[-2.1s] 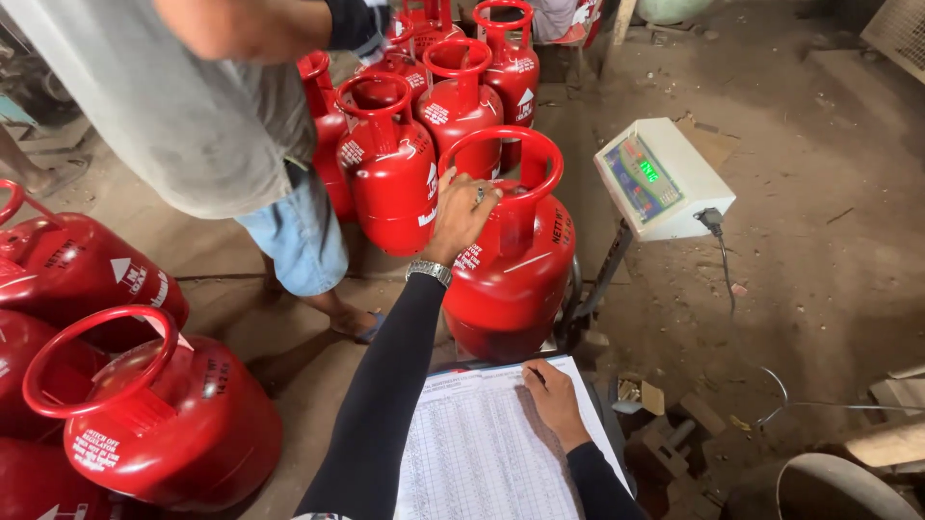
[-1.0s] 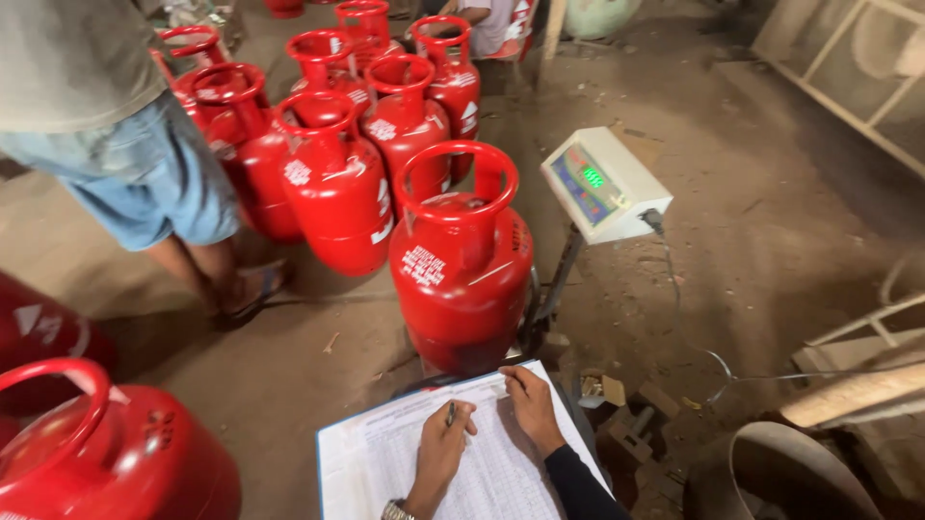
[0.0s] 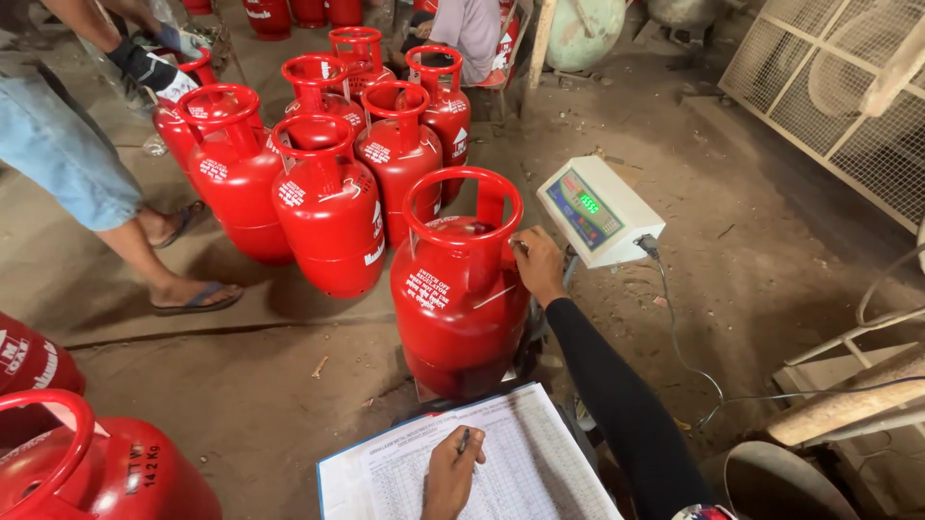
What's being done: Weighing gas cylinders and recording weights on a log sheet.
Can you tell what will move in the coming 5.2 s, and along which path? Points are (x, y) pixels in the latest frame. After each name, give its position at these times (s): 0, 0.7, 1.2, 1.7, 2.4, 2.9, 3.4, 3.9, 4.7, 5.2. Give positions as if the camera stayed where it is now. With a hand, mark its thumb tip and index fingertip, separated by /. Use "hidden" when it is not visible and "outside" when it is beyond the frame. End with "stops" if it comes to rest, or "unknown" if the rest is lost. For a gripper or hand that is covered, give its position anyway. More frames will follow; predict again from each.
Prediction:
dark pen: (464, 441) (463, 440) (464, 444) (450, 440) (535, 480) (566, 501) outside outside (477, 489) (477, 502)
small white chalk piece: (515, 243) (510, 252) (520, 271) (524, 331) (474, 488) (431, 485) (437, 497) (435, 486) hidden hidden
white printed log sheet: (484, 462) (484, 462) (484, 462) (484, 462) (484, 462) (484, 462) (484, 462) (497, 467) (474, 482) (471, 487)
left hand: (479, 432)/(485, 449) (478, 429)/(483, 450) (479, 434)/(483, 454) (465, 432)/(481, 439) (463, 451)/(491, 460) (432, 452)/(446, 455) (439, 462)/(451, 463) (459, 470)/(454, 456) (382, 503)/(376, 487) (378, 509)/(375, 489)
right hand: (514, 245)/(513, 239) (508, 257)/(507, 250) (524, 276)/(522, 271) (530, 336)/(530, 334) (516, 484)/(522, 480) outside outside/(587, 479) outside/(503, 515) (455, 484)/(454, 479) (455, 495)/(459, 500)

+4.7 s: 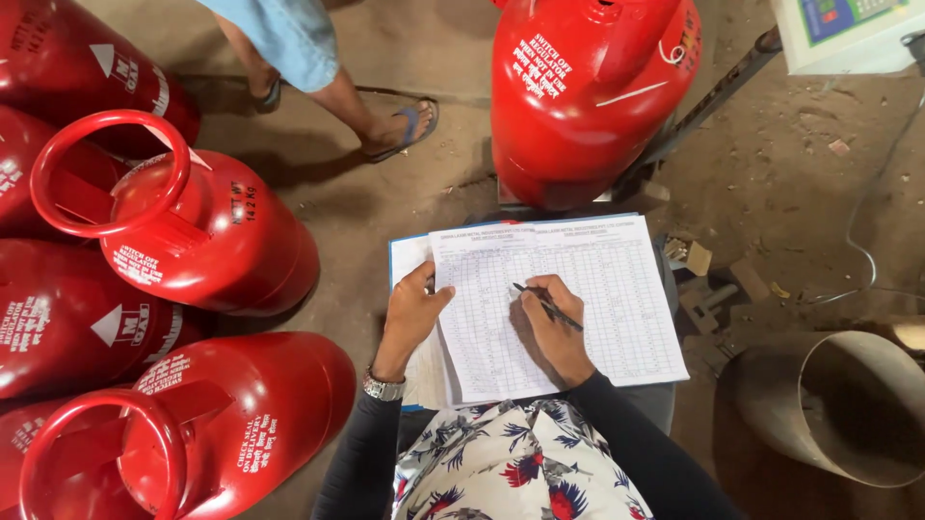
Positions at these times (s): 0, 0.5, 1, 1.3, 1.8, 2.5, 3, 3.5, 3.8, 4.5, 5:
dark pen: (548, 306) (543, 316) (546, 319) (550, 318) (560, 316) (509, 309) (474, 238) (542, 249) stops
small white chalk piece: hidden hidden (425, 297) (428, 298) hidden hidden hidden hidden (591, 225) (568, 242) (568, 241)
white printed log sheet: (556, 306) (550, 308) (549, 308) (550, 309) (541, 318) stops
left hand: (450, 289)/(447, 273) (446, 293)/(446, 275) (445, 294)/(445, 275) (446, 295)/(445, 276) (449, 294)/(425, 254) (521, 276)/(533, 276) (490, 223)/(505, 222) (559, 249)/(553, 267) stops
right hand: (526, 295)/(526, 290) (522, 304)/(525, 309) (525, 305)/(526, 312) (530, 302)/(531, 309) (540, 301)/(538, 310) (522, 312)/(528, 279) (483, 345)/(481, 341) unknown

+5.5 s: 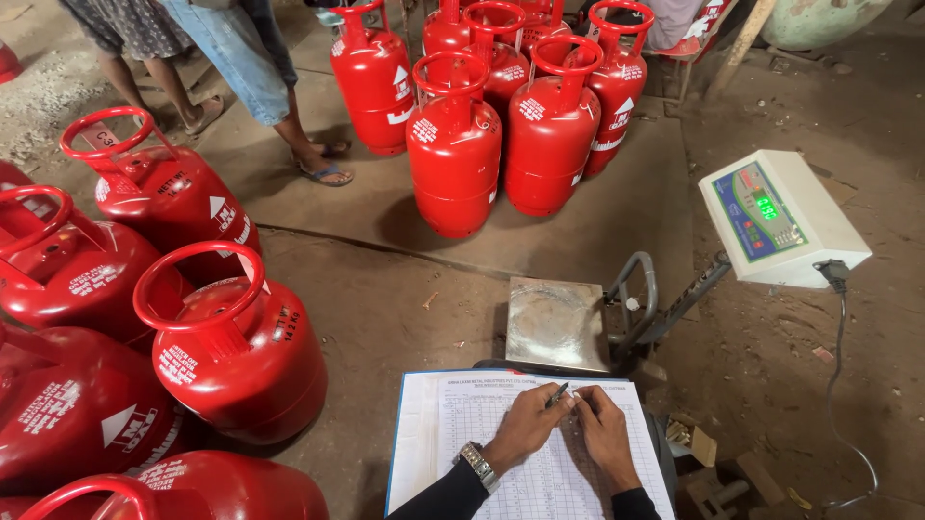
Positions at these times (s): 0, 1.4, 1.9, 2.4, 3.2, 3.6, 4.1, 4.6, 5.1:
red gas cylinder: (236, 354) (236, 354) (236, 354) (236, 354) (236, 354) (236, 354) (568, 258) stops
dark pen: (556, 394) (561, 393) (560, 393) (558, 394) (542, 382) (545, 291) (549, 190) (575, 206) (622, 197)
left hand: (574, 396)/(568, 414) (575, 399)/(572, 407) (576, 399)/(568, 409) (574, 400)/(565, 414) (563, 372)/(560, 386) (545, 222)/(537, 194) (565, 194)/(559, 178) (578, 211)/(566, 196) (629, 209)/(598, 215)
right hand: (577, 397)/(574, 403) (579, 396)/(575, 402) (579, 395)/(575, 401) (615, 394)/(611, 395) (613, 396)/(612, 398) (615, 401)/(613, 401) (619, 403)/(618, 401) (615, 398)/(616, 398) (576, 416)/(573, 413)

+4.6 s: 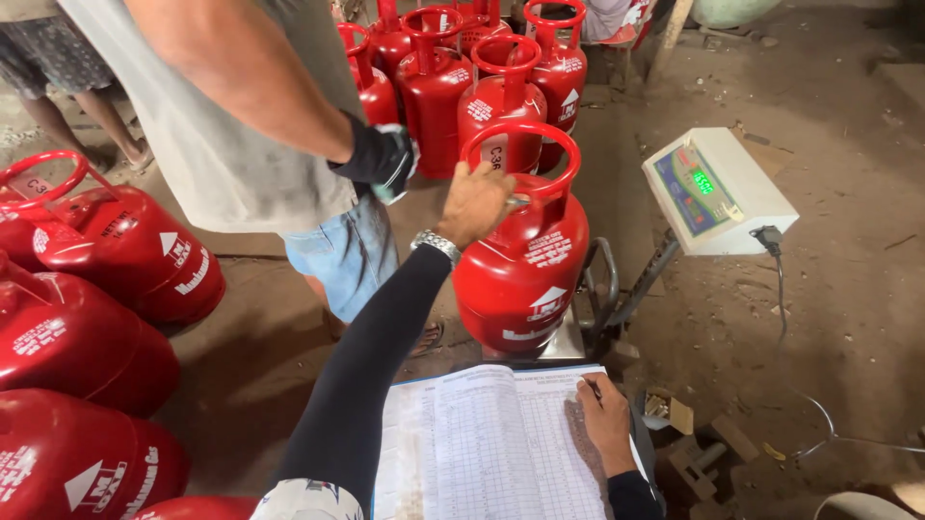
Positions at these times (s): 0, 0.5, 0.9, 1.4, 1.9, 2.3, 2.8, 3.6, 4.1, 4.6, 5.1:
dark pen: (516, 199) (558, 185) (534, 276) (505, 383) (516, 396) (521, 394) (527, 392) (521, 391) (520, 397) (523, 392) (494, 427)
small white chalk piece: hidden hidden hidden hidden hidden (558, 311) (546, 298) (532, 282) (555, 233) hidden hidden
left hand: (519, 204)/(506, 191) (567, 196)/(540, 206) (523, 170)/(529, 157) (518, 380)/(530, 393) (532, 396)/(537, 408) (538, 392)/(541, 407) (542, 390)/(547, 407) (538, 388)/(539, 408) (536, 400)/(538, 414) (539, 393)/(543, 406) (491, 397)/(521, 390)
right hand: (581, 382)/(582, 381) (545, 405)/(542, 403) (462, 513)/(461, 498) outside (569, 367)/(561, 357) (560, 317)/(554, 304) (547, 305)/(542, 294) (534, 286)/(543, 245) (557, 239)/(557, 234) (567, 263)/(570, 260) (511, 424)/(506, 409)

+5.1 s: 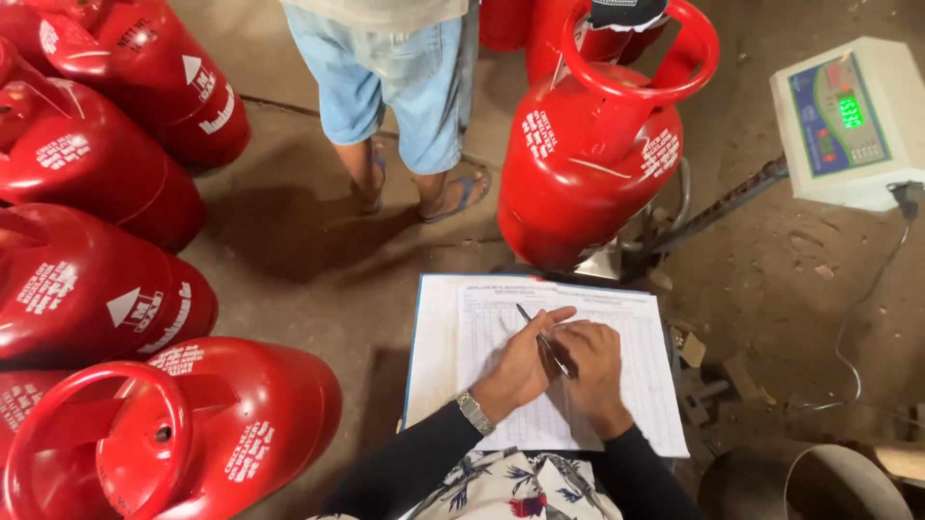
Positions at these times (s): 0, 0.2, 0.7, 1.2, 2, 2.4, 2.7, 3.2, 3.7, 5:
dark pen: (541, 338) (531, 341) (530, 386) (531, 389) (743, 445) (648, 423) (650, 420) (653, 418) (657, 413) (564, 310)
left hand: (543, 308)/(576, 309) (532, 324)/(566, 334) (457, 337)/(451, 315) (445, 342)/(446, 316) (537, 349)/(539, 309) (571, 359)/(577, 323) (575, 355)/(579, 320) (576, 353)/(579, 319) (578, 352)/(580, 318) (576, 326)/(586, 325)
right hand: (561, 340)/(561, 326) (541, 372)/(539, 351) (523, 399)/(524, 368) (497, 421)/(522, 371) (730, 432)/(731, 404) (632, 404)/(632, 398) (635, 400)/(635, 404) (639, 399)/(638, 405) (644, 394)/(642, 403) (613, 340)/(613, 333)

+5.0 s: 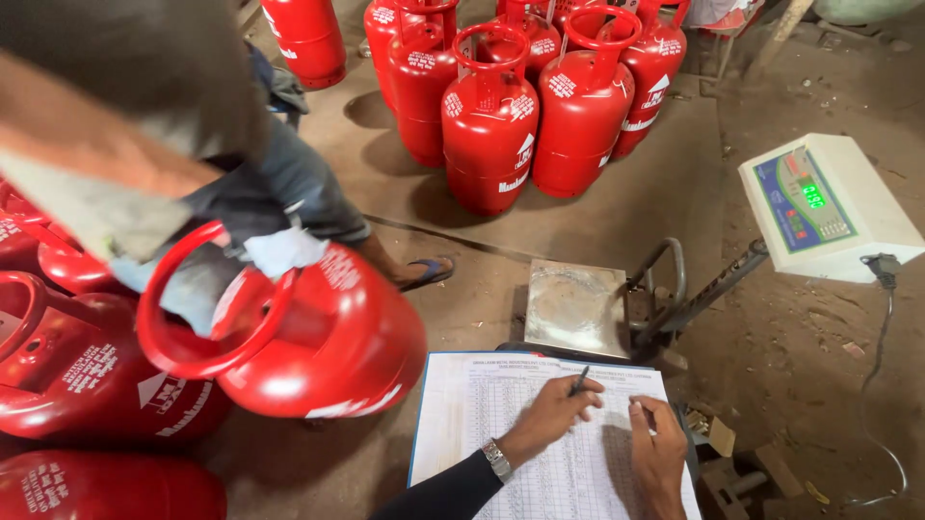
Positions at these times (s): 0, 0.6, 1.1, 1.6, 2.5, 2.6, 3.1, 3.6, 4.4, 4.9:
red gas cylinder: (306, 329) (306, 329) (306, 329) (610, 246) (602, 253) (602, 253) (592, 249) stops
dark pen: (578, 381) (562, 378) hidden hidden (674, 185) (671, 184) (607, 289) (554, 377) (571, 387) (552, 382)
left hand: (591, 396)/(602, 395) (583, 378)/(589, 391) (534, 212)/(529, 182) (611, 190)/(605, 174) (677, 196)/(650, 193) (676, 194)/(649, 193) (592, 184)/(602, 181) (572, 377)/(578, 388) (591, 390)/(585, 402) (565, 380)/(581, 395)
right hand: (632, 409)/(632, 402) (624, 409)/(624, 406) (623, 410)/(620, 409) (627, 413)/(624, 412) (631, 409)/(629, 406) (632, 408)/(630, 405) (631, 399)/(628, 391) (647, 390)/(647, 374) (659, 242)/(660, 239) (646, 341)/(647, 336)

